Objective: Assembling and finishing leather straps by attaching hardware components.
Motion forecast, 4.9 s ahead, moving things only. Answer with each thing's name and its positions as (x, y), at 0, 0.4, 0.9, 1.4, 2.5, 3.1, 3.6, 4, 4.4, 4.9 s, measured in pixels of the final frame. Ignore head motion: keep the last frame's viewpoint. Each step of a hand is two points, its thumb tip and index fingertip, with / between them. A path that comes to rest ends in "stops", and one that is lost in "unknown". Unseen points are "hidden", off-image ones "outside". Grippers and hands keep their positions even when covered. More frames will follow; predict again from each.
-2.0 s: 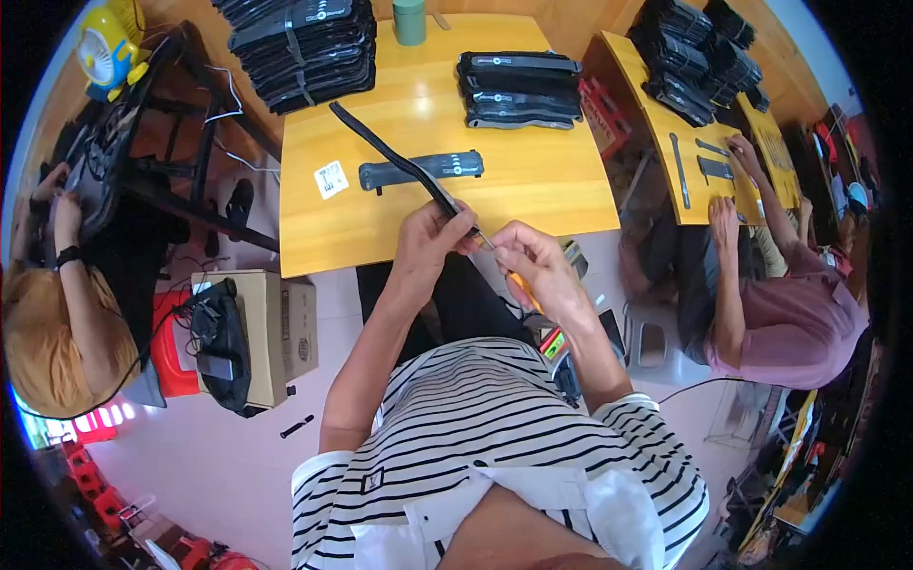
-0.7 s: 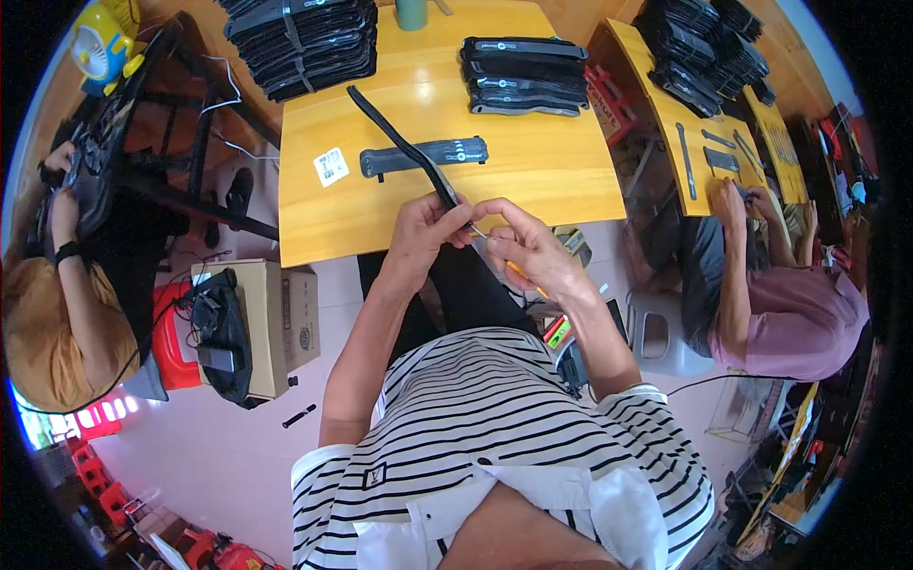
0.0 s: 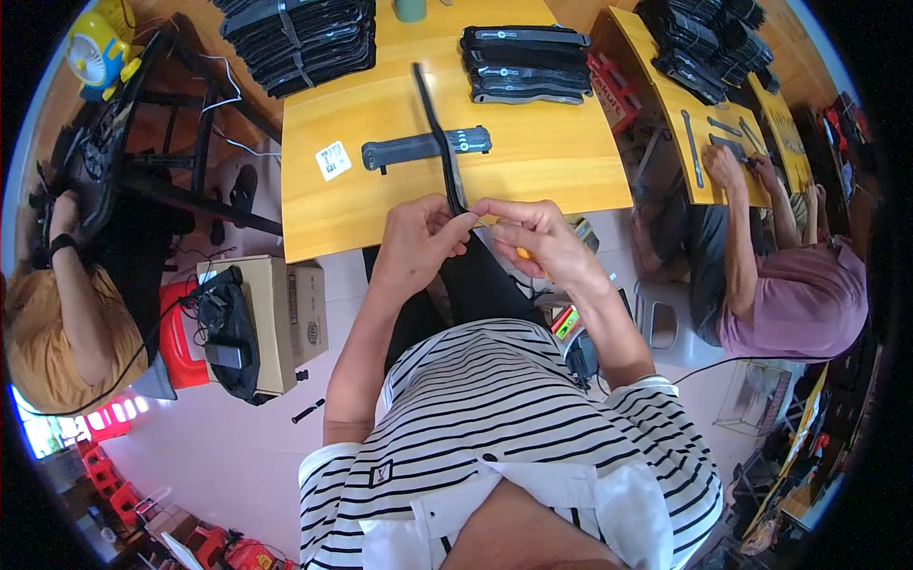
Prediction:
orange-handled awl: (519, 251) (530, 249) (532, 253) hidden (547, 243) (673, 178) (600, 193) (529, 210) (536, 205) (520, 153)
thin bunch of black straps: (441, 140) (470, 139) (472, 156) (478, 175) (510, 186) (299, 209) (319, 199) stops
black strap with logo: hidden hidden hidden hidden (516, 205) (615, 145) (564, 138) (411, 178) (435, 192) (428, 163)
left hand: (470, 215)/(458, 225) (469, 221)/(472, 229) (467, 225)/(470, 237) (480, 240)/(470, 252) (456, 222)/(448, 258) (282, 249)/(294, 270) (335, 249)/(358, 268) (450, 181)/(463, 184) (406, 186)/(420, 182) (372, 167)/(372, 166)
right hand: (497, 227)/(473, 208) (505, 230)/(478, 217) (506, 234)/(480, 223) (489, 228)/(495, 239) (545, 187)/(549, 214) (678, 134)/(676, 158) (602, 165)/(602, 159) (497, 218)/(501, 208) (512, 193)/(513, 206) (495, 159)/(499, 165)

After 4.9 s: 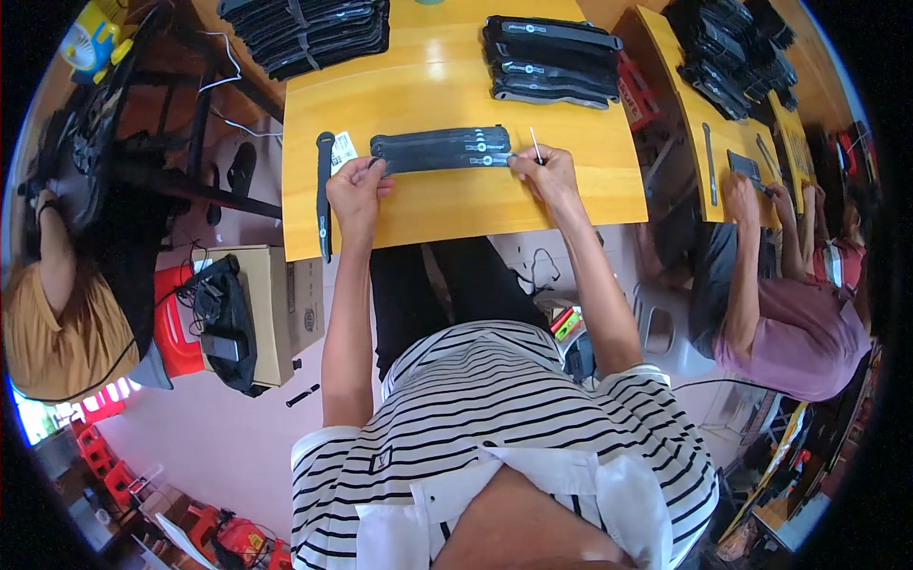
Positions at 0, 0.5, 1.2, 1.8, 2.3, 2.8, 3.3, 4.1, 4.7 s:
orange-handled awl: (539, 157) (533, 151) (529, 148) (529, 148) (524, 143) (534, 147) (543, 221) (469, 249) (429, 241)
left hand: (381, 161)/(381, 159) (382, 159)/(376, 160) (379, 158)/(373, 160) (381, 156)/(376, 159) (380, 157)/(372, 159) (357, 159)/(355, 163) (352, 218)/(339, 217) (368, 200)/(380, 195) (365, 206)/(370, 196)
right hand: (513, 160)/(517, 167) (511, 155)/(516, 161) (509, 153)/(514, 160) (508, 153)/(515, 161) (510, 148)/(516, 156) (520, 150)/(522, 155) (522, 213)/(522, 215) (452, 213)/(435, 204) (437, 241)/(407, 206)

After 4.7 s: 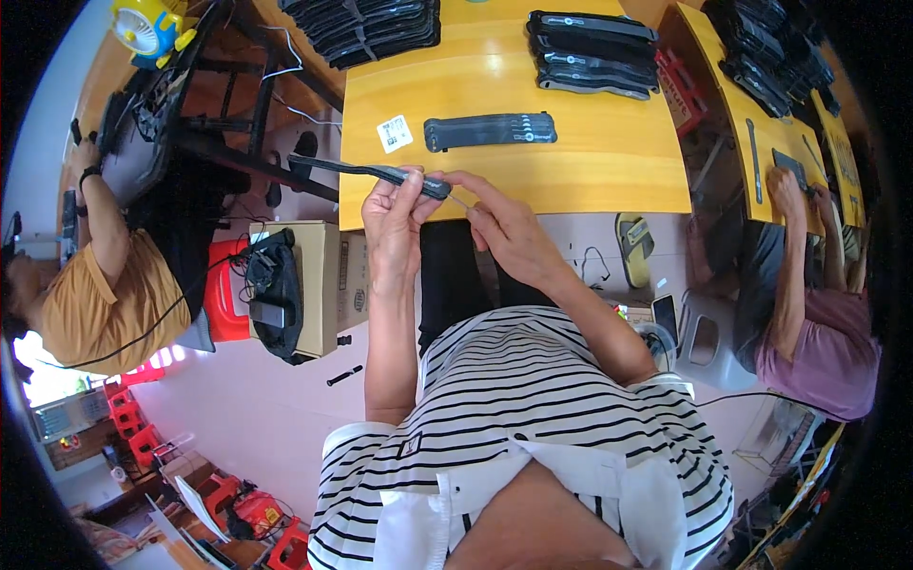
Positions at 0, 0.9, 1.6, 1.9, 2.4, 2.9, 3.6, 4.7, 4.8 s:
orange-handled awl: (469, 209) (474, 208) (472, 210) (472, 205) (488, 210) (503, 213) (503, 220) (573, 177) (577, 182)
thin bunch of black straps: (369, 171) (370, 170) (373, 171) (366, 183) (371, 212) (410, 177) (435, 171) (530, 184) (538, 183)
left hand: (412, 175)/(417, 168) (434, 178)/(428, 168) (425, 178)/(426, 168) (431, 181)/(427, 169) (444, 181)/(431, 172) (473, 200)/(469, 186) (480, 221)/(481, 197) (518, 255)/(525, 251) (517, 251)/(524, 250)
right hand: (477, 210)/(450, 176) (477, 211)/(459, 174) (478, 215)/(455, 175) (478, 213)/(458, 175) (480, 205)/(464, 172) (509, 218)/(479, 199) (505, 231)/(482, 215) (561, 145)/(555, 145) (565, 145)/(558, 146)

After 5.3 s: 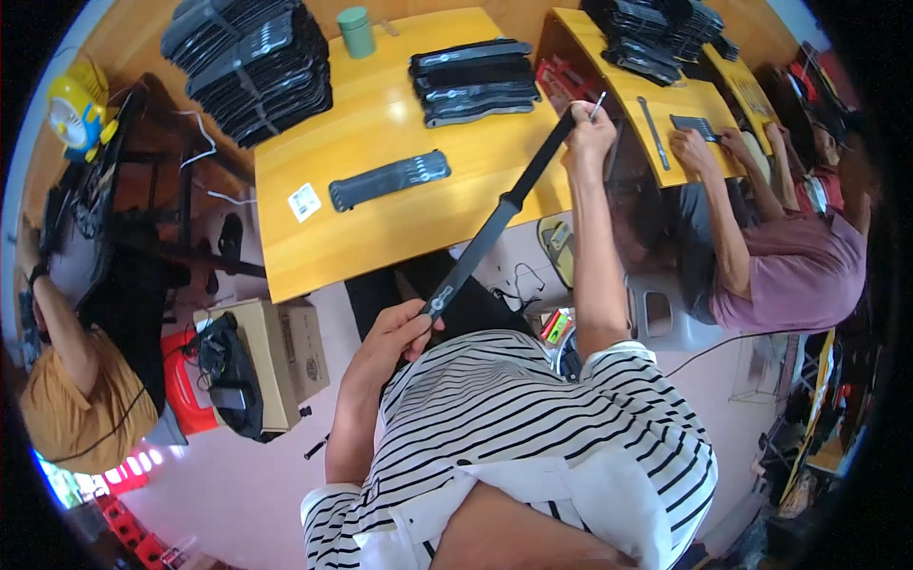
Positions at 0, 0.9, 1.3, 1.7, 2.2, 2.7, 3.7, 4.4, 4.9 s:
orange-handled awl: (595, 111) (620, 141) (597, 143) (495, 243) (489, 218) (471, 189) (473, 171) (470, 168) (465, 167)
thin bunch of black straps: (474, 254) (312, 235) (307, 233) stops
black strap with logo: (542, 157) (598, 129) (551, 147) (389, 254) (397, 247) (378, 214) (387, 194) stops
left hand: (430, 316)/(439, 326) (304, 271)/(308, 274) (298, 274)/(291, 281) (411, 252)/(434, 254) (363, 251)/(366, 244) (331, 227)/(335, 226) (341, 209)/(336, 211) stops
right hand: (570, 102)/(568, 104) (617, 99)/(613, 98) (578, 108)/(574, 105) (468, 258)/(467, 258) (469, 239)/(466, 231) (447, 196)/(452, 199) (456, 178)/(460, 182) stops

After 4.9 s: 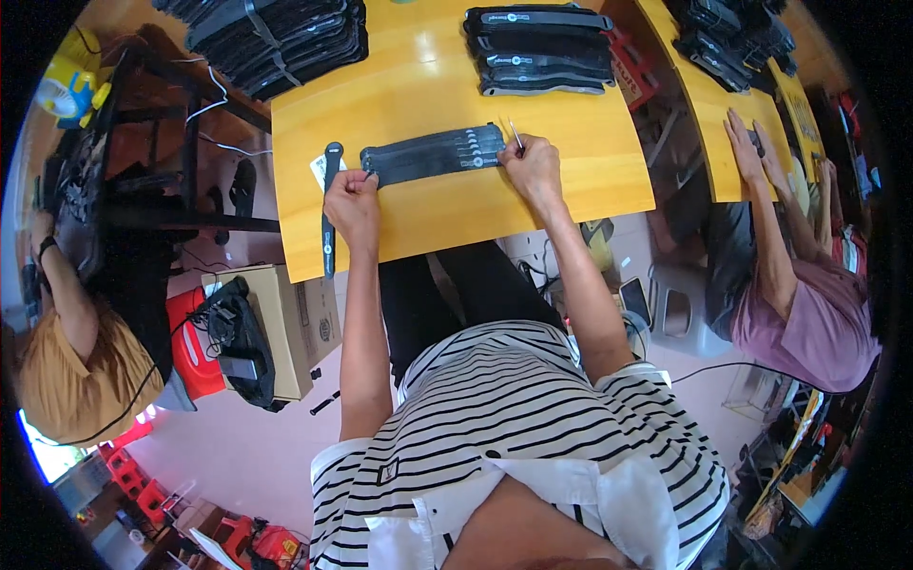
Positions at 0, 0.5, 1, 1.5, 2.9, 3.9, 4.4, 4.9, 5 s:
orange-handled awl: (518, 142) (509, 133) (537, 212) (454, 299) (438, 260) (434, 258) (449, 285) (438, 281) (439, 279)
thin bunch of black straps: (328, 208) (328, 208) (324, 218) (367, 239) (326, 281) (367, 321) (355, 311) (350, 258) (349, 258)
left hand: (372, 178)/(364, 179) (362, 173)/(359, 176) (340, 229)/(324, 225) (399, 245)/(401, 237) (403, 246)/(393, 234) (425, 244)/(407, 233) (418, 252)/(401, 242) (374, 250)/(392, 244) (373, 251)/(394, 245)
right hand: (504, 151)/(511, 154) (506, 142)/(511, 144) (518, 212)/(520, 217) (417, 264)/(423, 256) (445, 270)/(427, 236) (433, 252)/(417, 222) (431, 260)/(412, 241) (429, 277)/(405, 253) (427, 279)/(402, 255)

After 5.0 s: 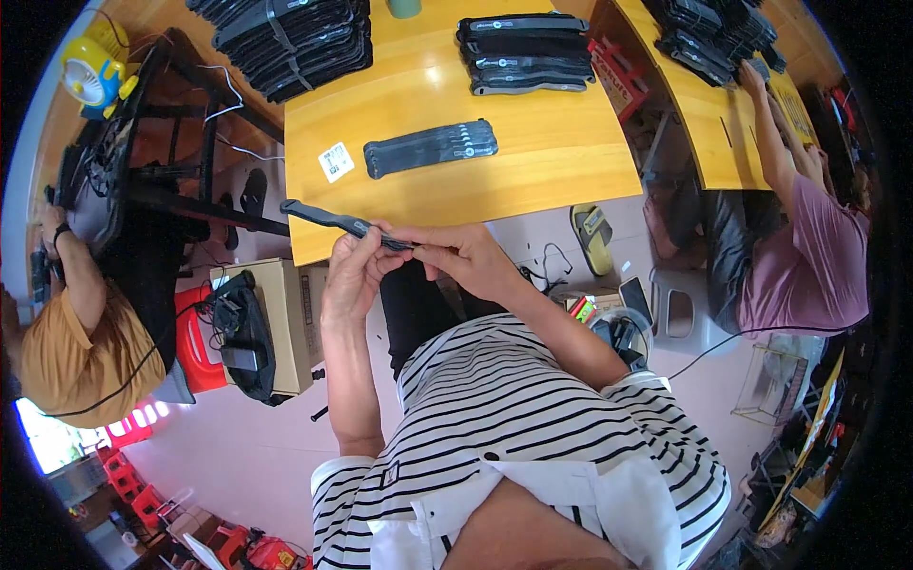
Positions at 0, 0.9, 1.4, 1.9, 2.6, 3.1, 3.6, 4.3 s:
orange-handled awl: (428, 249) (412, 270) (438, 247) (443, 240) (547, 106) (719, 56) (694, 150) (544, 197)
thin bunch of black straps: (345, 224) (348, 208) (377, 210) (390, 205) (471, 206) (424, 257) (326, 211) (321, 215)
black strap with logo: hidden hidden hidden hidden (496, 146) (654, 50) (622, 125) (462, 243)
left hand: (369, 225)/(388, 223) (392, 269)/(401, 269) (400, 260)/(407, 277) (406, 245)/(418, 268) (451, 261)/(446, 292) (388, 332)/(384, 354) (321, 248)/(342, 270) (433, 263)/(436, 267)
right hand: (417, 250)/(394, 226) (411, 273)/(390, 262) (413, 259)/(411, 251) (417, 240)/(415, 232) (517, 98)/(513, 110) (699, 44)/(694, 49) (695, 100)/(680, 103) (522, 216)/(507, 196)

